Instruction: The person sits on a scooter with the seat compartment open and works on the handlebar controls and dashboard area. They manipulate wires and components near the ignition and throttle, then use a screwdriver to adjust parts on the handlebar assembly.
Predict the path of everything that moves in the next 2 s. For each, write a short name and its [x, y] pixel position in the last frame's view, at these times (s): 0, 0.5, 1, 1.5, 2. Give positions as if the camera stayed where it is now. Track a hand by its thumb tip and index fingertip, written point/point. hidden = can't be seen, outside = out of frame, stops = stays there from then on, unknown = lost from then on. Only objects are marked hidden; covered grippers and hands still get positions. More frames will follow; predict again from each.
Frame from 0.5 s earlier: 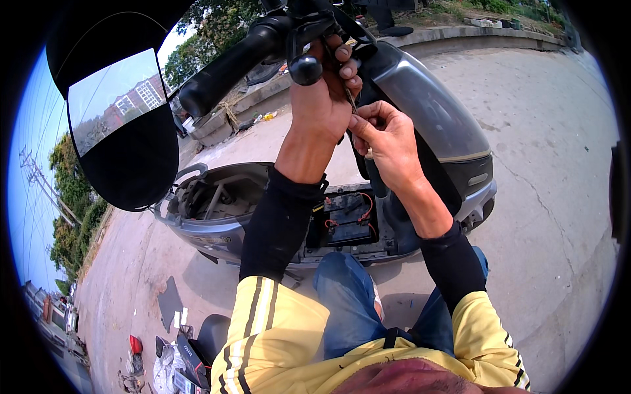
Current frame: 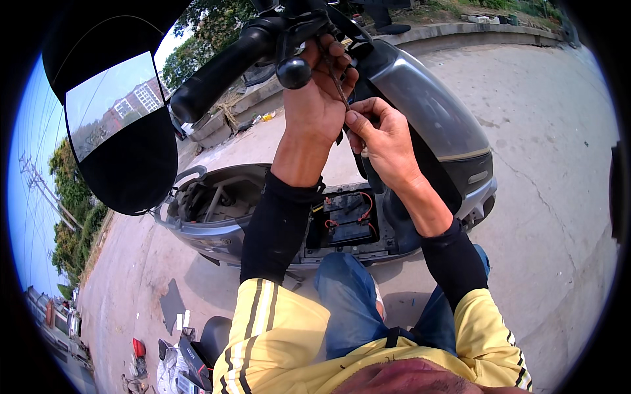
thin metal hand tool: [341, 92] [348, 92] [348, 133] [362, 155] [376, 153]
left hand: [308, 43]/[325, 42] [306, 41]/[323, 38] [313, 93]/[332, 90] [343, 133]/[359, 124] [354, 141]/[338, 121]
right hand: [347, 113]/[348, 116] [355, 107]/[352, 112] [359, 154]/[360, 157] [370, 180]/[369, 182] [382, 179]/[380, 180]

